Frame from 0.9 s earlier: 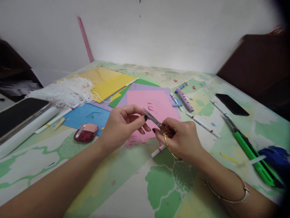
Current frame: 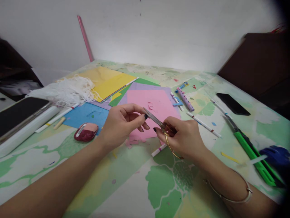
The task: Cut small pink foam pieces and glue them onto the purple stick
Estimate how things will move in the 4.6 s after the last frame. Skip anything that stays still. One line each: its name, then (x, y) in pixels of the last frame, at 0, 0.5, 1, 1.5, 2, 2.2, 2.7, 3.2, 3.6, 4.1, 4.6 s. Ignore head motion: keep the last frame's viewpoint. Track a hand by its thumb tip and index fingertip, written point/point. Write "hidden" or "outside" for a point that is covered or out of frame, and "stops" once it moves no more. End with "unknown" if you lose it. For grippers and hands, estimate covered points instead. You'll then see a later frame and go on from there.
gold-handled scissors: (163, 126) (163, 126) (163, 126) (166, 122) (168, 120) (167, 121) (166, 123) (167, 120) (165, 124) stops
tiny pink foam piece: (147, 114) (147, 114) (147, 114) (150, 116) (155, 123) (156, 125) (157, 129) (151, 120) (148, 113) (143, 108) (143, 109)
left hand: (147, 116)/(150, 115) (147, 117)/(149, 116) (147, 116)/(149, 116) (149, 116)/(151, 116) (155, 123)/(155, 123) (156, 126)/(157, 126) (156, 131)/(158, 130) (152, 122)/(152, 122) (147, 114)/(149, 114) (142, 109)/(144, 108) (141, 111)/(144, 110)
right hand: (159, 129)/(166, 133) (158, 128)/(166, 133) (158, 129)/(167, 132) (157, 126)/(170, 133) (157, 127)/(157, 127) (159, 129)/(160, 129) (160, 133)/(160, 133) (159, 127)/(164, 132) (158, 130)/(166, 135) (155, 130)/(172, 135) (155, 131)/(172, 136)

